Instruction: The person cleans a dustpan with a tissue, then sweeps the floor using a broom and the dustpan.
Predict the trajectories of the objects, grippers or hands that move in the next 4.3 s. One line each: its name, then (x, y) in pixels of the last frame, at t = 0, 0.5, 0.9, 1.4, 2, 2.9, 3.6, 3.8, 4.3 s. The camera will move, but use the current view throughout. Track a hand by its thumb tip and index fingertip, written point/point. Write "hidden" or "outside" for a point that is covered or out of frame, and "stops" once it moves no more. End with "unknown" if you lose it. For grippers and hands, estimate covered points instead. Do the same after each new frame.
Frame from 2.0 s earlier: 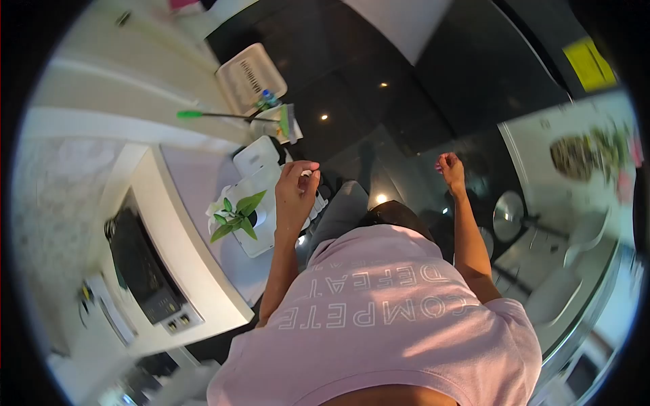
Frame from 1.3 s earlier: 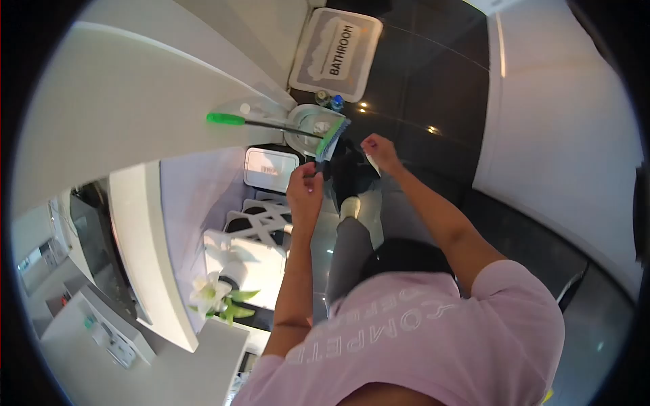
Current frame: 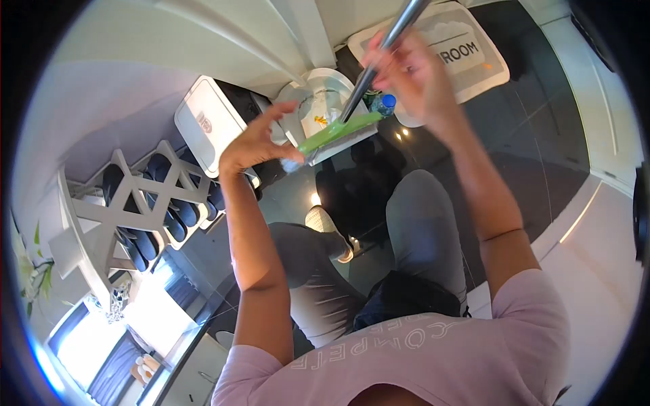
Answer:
green broom with metal handle: (361, 89) (419, 23) (458, 23) (386, 29) stops
white long-handled dustpan: (320, 110) (320, 110) (320, 110) (320, 110) (325, 132) stops
large white tissue: (338, 121) (338, 121) (338, 121) (338, 121) (346, 132) (316, 143) (319, 119) (318, 120) (305, 131)
left hand: (299, 153)/(295, 109) (292, 122)/(294, 121) (279, 108)/(263, 102) (273, 59)/(247, 52) (260, 87)/(250, 85) (270, 100)/(272, 99) (285, 119)/(274, 113) (317, 132)/(303, 123) (302, 153)/(300, 153)
right hand: (374, 57)/(375, 50) (545, 8)/outside outside outside (346, 128)/(343, 124) (320, 139)/(312, 138) (322, 117)/(317, 113) (324, 120)/(318, 117) (327, 105)/(328, 102)

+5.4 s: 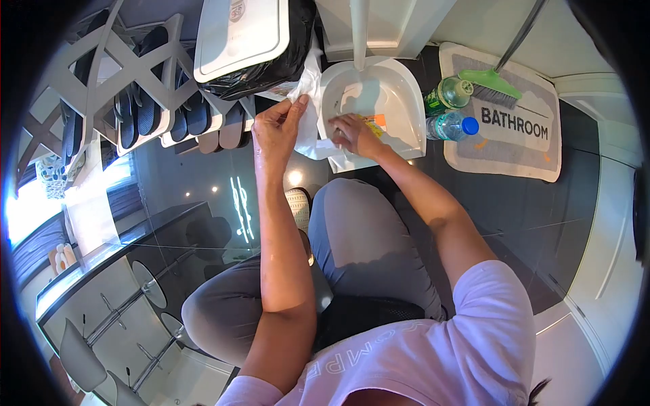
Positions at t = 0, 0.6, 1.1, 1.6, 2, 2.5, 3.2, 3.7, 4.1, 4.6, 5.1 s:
large white tissue: (309, 112) (356, 111) (371, 115) (317, 119) (298, 131) (294, 143) (310, 144) (355, 125) (381, 157) (455, 176) (475, 134)
left hand: (304, 102)/(303, 109) (332, 104)/(338, 104) (362, 118)/(353, 102) (311, 113)/(291, 112) (289, 122)/(263, 122) (279, 132)/(262, 137) (298, 143)/(286, 141) (345, 126)/(343, 111) (381, 162)/(386, 150) (433, 189)/(441, 171) (417, 177)/(420, 162)
right hand: (340, 131)/(333, 120) (372, 116)/(375, 98) (376, 122)/(376, 108) (348, 127)/(342, 120) (350, 104)/(343, 95) (351, 148)/(348, 124) (344, 123)/(344, 120) (371, 110)/(369, 106) (390, 162)/(397, 157) (457, 169)/(457, 169) (474, 136)/(476, 122)

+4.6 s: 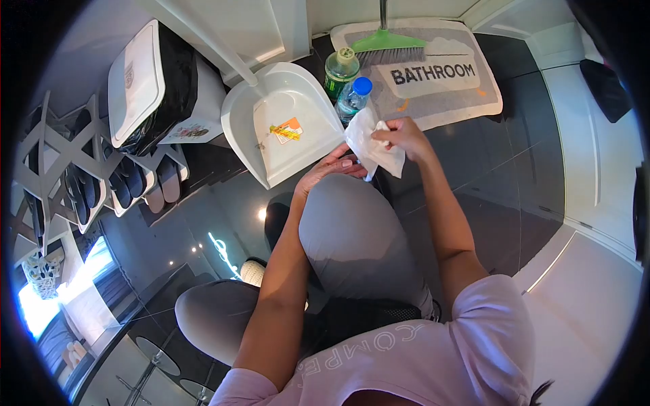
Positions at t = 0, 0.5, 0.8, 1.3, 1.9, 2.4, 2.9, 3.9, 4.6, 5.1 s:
large white tissue: (373, 142) (389, 97) (389, 99) (390, 105) stops
small white tissue wad: hidden hidden hidden (421, 81) (269, 110) (299, 117) (275, 107) (281, 152) (406, 96) (407, 90)
left hand: (349, 162)/(357, 144) (332, 159)/(334, 144) (319, 161)/(317, 147) (290, 154)/(290, 152) (249, 158)/(240, 158) stops
right hand: (375, 135)/(377, 137) (391, 101)/(389, 86) (402, 92)/(400, 82) (426, 82)/(424, 79) (274, 115)/(269, 110) (301, 120)/(293, 116) (279, 113)/(274, 107) (286, 158)/(279, 156) (402, 101)/(402, 96) (412, 86)/(412, 79)

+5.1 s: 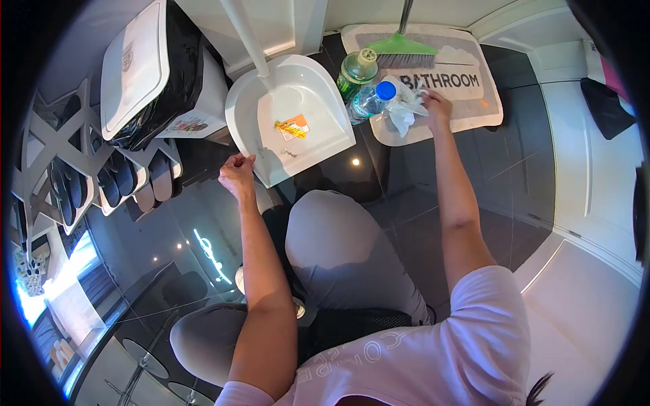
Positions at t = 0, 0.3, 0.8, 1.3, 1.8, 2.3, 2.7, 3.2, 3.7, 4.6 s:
small white tissue wad: (417, 97) (442, 101) (259, 136) (302, 130) (272, 152) (257, 154) (260, 114) (254, 147) (267, 166) (288, 153)
right hand: (423, 94)/(422, 86) (446, 117)/(445, 96) (263, 139)/(256, 137) (308, 139)/(296, 134) (272, 158)/(273, 154) (260, 157)/(259, 155) (259, 117)/(257, 112) (264, 153)/(254, 146) (282, 172)/(271, 169) (290, 160)/(284, 152)

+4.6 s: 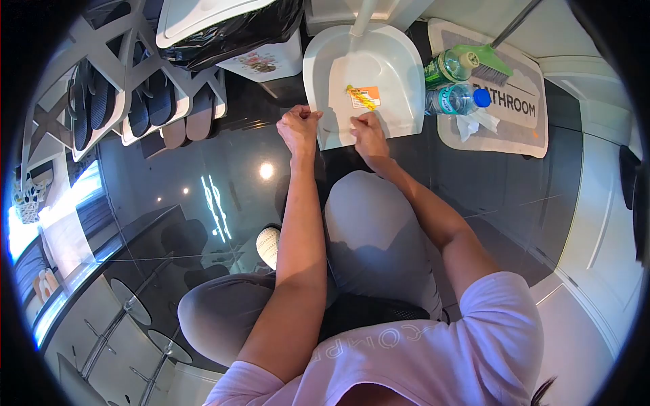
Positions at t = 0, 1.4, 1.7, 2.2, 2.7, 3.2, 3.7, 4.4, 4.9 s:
small white tissue wad: (354, 123) (321, 101) (328, 121) (339, 114) (349, 107) (360, 101) hidden hidden hidden
right hand: (354, 130)/(351, 121) (328, 106)/(323, 97) (336, 131)/(329, 123) (396, 98)/(391, 90) (351, 128)/(351, 119) (361, 106)/(360, 102) (340, 95)/(333, 91) (345, 138)/(333, 134) (396, 111)/(390, 105)

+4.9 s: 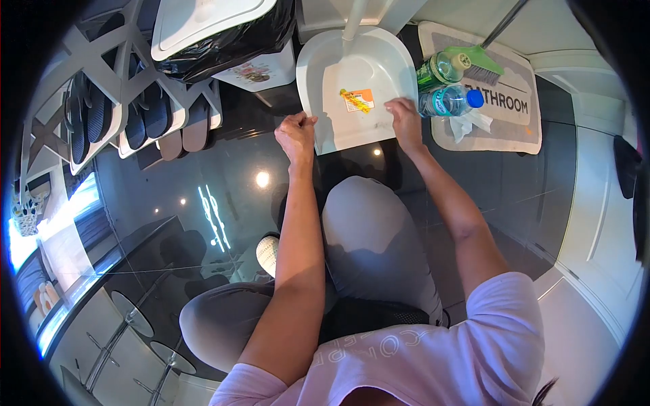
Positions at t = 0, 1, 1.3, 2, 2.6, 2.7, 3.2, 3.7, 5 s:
right hand: (389, 116)/(384, 110) (392, 110)/(391, 104) (364, 73)/(363, 68) (327, 133)/(320, 127) (380, 129)/(367, 124) (388, 127)/(377, 122) (387, 94)/(385, 87) (354, 125)/(354, 113) (332, 113)/(329, 106)

